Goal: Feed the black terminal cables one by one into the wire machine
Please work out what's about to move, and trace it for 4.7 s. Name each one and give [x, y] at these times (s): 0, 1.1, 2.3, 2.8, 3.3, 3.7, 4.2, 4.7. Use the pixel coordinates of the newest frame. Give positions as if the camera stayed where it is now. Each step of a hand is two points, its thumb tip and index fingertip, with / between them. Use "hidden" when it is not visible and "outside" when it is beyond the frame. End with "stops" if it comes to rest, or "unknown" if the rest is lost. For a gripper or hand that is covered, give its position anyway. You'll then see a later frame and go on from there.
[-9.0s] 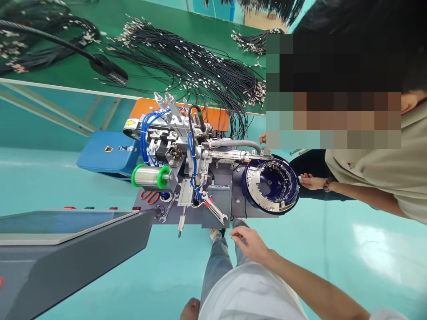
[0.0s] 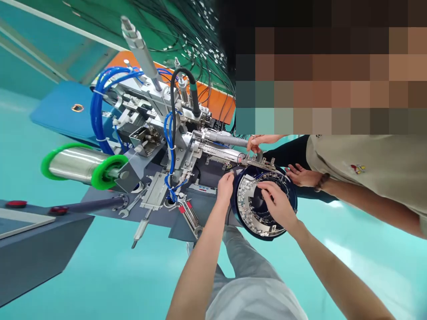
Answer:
left hand: [235, 175]/[237, 174] [154, 319]/outside [192, 300]/[193, 312] [197, 295]/[194, 313] [197, 302]/[194, 318] [190, 316]/outside outside outside
right hand: [264, 192]/[258, 188] [197, 294]/[190, 291] [216, 278]/[208, 277] [220, 274]/[212, 272] [218, 280]/[211, 276] [210, 291]/[202, 286] [203, 303]/[195, 298] [200, 303]/[193, 300]

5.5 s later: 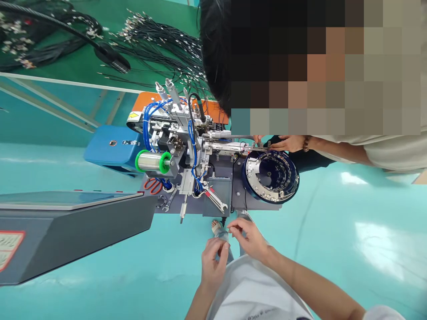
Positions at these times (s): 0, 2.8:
left hand: [227, 244]/[226, 255] [175, 280]/[182, 291]
right hand: [232, 229]/[228, 230] [261, 235]/[262, 233]

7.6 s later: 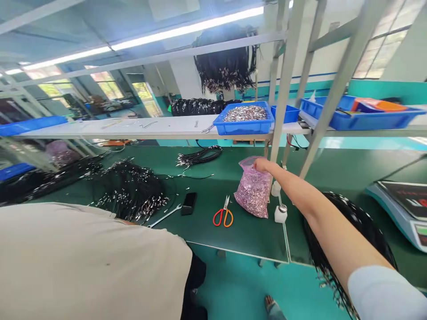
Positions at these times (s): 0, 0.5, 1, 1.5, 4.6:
handful of small metal connectors: hidden hidden [257, 162] [258, 152] hidden

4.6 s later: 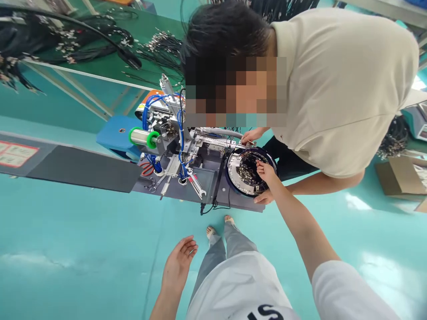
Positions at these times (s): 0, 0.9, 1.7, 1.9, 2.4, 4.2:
handful of small metal connectors: hidden [256, 170] [251, 204] [247, 213] hidden hidden
left hand: [187, 240]/[191, 237] [202, 236]/[206, 234] [205, 238]/[209, 238] [209, 239]/[212, 238] [216, 257]/[221, 248] [204, 281]/[212, 268]

